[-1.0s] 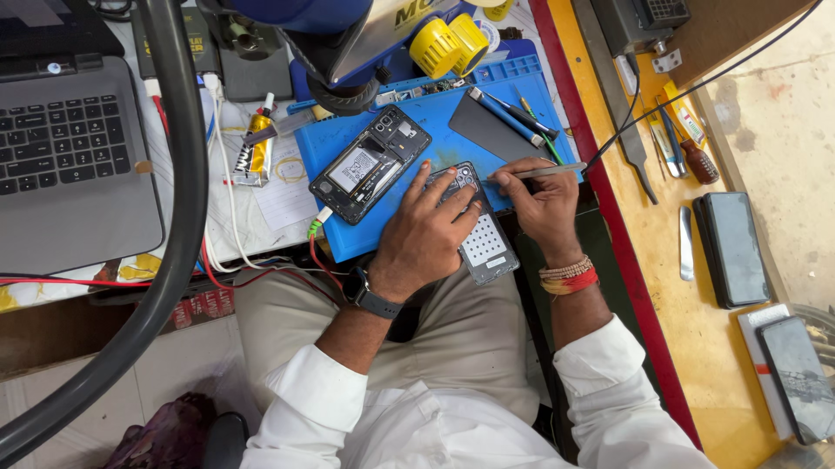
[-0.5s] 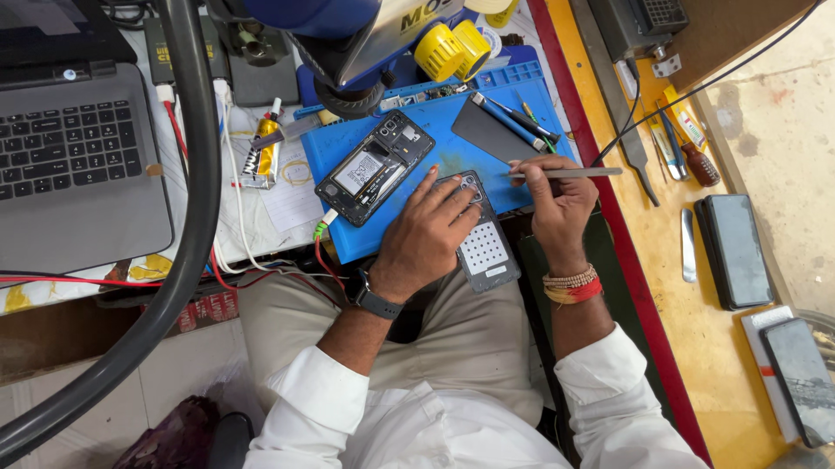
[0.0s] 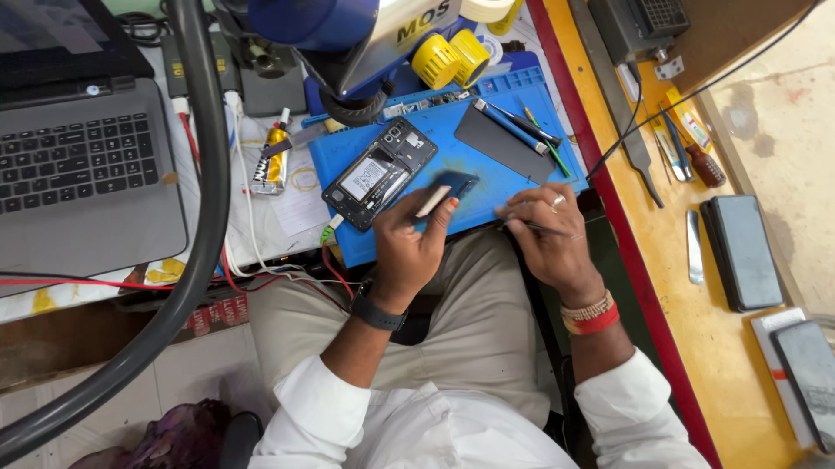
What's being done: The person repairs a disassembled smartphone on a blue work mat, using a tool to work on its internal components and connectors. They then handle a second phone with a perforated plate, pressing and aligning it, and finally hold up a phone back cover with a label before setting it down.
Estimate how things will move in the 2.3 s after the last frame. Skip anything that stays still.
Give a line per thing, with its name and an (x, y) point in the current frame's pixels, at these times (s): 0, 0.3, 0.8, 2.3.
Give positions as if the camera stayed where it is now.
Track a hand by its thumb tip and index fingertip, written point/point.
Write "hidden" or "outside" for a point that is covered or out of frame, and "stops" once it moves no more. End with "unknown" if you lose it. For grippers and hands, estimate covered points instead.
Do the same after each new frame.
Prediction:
black phone back cover with label: (442, 195) (424, 200) (444, 220) (428, 215)
thin metal hand tool: (540, 229) (560, 204) hidden (540, 230)
left hand: (451, 200)/(448, 189) (448, 209)/(448, 203) (454, 233)/(443, 254) (443, 227)/(435, 259)
right hand: (512, 216)/(513, 213) (526, 194)/(507, 204) (522, 202)/(517, 213) (496, 236)/(486, 217)

